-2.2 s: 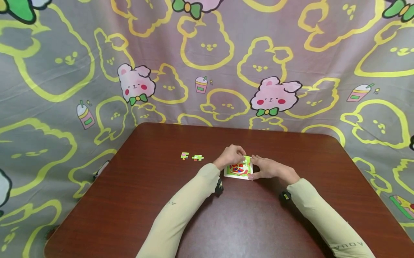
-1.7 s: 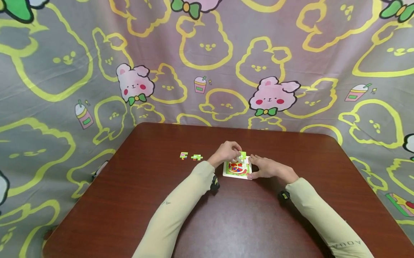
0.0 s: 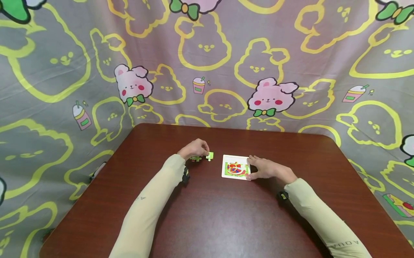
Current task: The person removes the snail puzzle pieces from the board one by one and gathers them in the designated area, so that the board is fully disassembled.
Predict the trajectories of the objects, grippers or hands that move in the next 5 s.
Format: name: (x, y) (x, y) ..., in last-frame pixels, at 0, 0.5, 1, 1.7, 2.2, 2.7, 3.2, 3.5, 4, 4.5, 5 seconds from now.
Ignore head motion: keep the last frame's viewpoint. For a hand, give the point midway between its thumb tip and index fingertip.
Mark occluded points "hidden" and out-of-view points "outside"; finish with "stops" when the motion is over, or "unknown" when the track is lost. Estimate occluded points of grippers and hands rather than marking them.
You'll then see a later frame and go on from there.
left hand: (208, 154) (206, 156) (208, 154) (219, 155) (226, 159) (228, 164) stops

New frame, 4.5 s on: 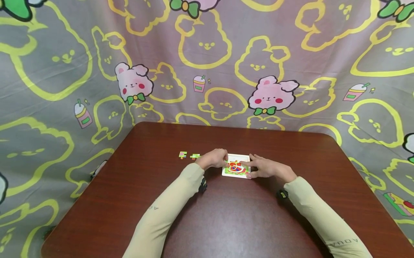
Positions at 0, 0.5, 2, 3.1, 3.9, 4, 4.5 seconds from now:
red puzzle piece with green edge: (231, 164) (231, 164) (231, 164) (232, 165) (230, 161) (228, 160) (219, 158)
left hand: (228, 164) (228, 163) (227, 163) (229, 166) (228, 163) (227, 162) (218, 161)

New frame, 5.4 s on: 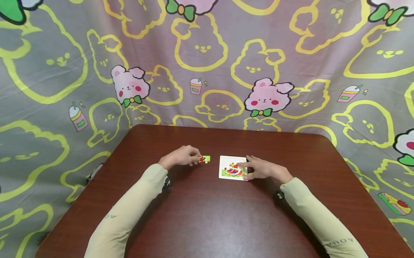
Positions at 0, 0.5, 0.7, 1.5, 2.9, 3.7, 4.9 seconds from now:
red puzzle piece with green edge: (201, 159) (191, 161) (189, 162) (184, 165) (179, 166) stops
left hand: (199, 160) (190, 161) (187, 162) (183, 165) (176, 166) (183, 160) (212, 158)

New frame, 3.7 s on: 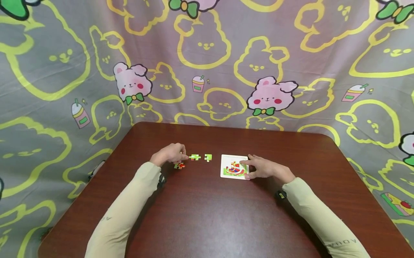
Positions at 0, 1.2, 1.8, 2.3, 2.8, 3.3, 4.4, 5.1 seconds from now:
left hand: (185, 158) (214, 157) (226, 158) (233, 160) (235, 161) stops

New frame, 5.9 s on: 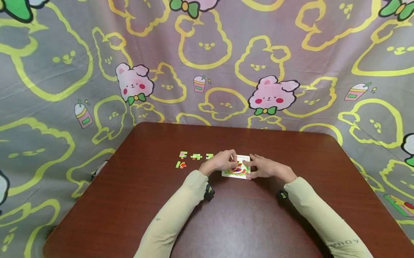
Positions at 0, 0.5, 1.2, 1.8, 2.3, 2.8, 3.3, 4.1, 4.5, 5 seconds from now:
red, yellow and purple puzzle piece: (236, 166) (233, 165) (219, 161) (207, 162) (200, 164) (194, 165) stops
left hand: (236, 164) (232, 164) (217, 161) (205, 158) (198, 161) (193, 162) (192, 164) (193, 162) (200, 160) (210, 161)

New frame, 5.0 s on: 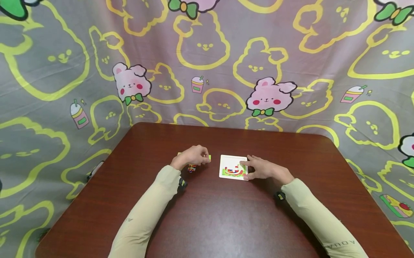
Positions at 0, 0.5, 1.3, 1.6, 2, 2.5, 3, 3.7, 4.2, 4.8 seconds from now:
left hand: (208, 162) (219, 162) (238, 163) (239, 164) (240, 165) (239, 168) (238, 167) (239, 166) (239, 166) (232, 164)

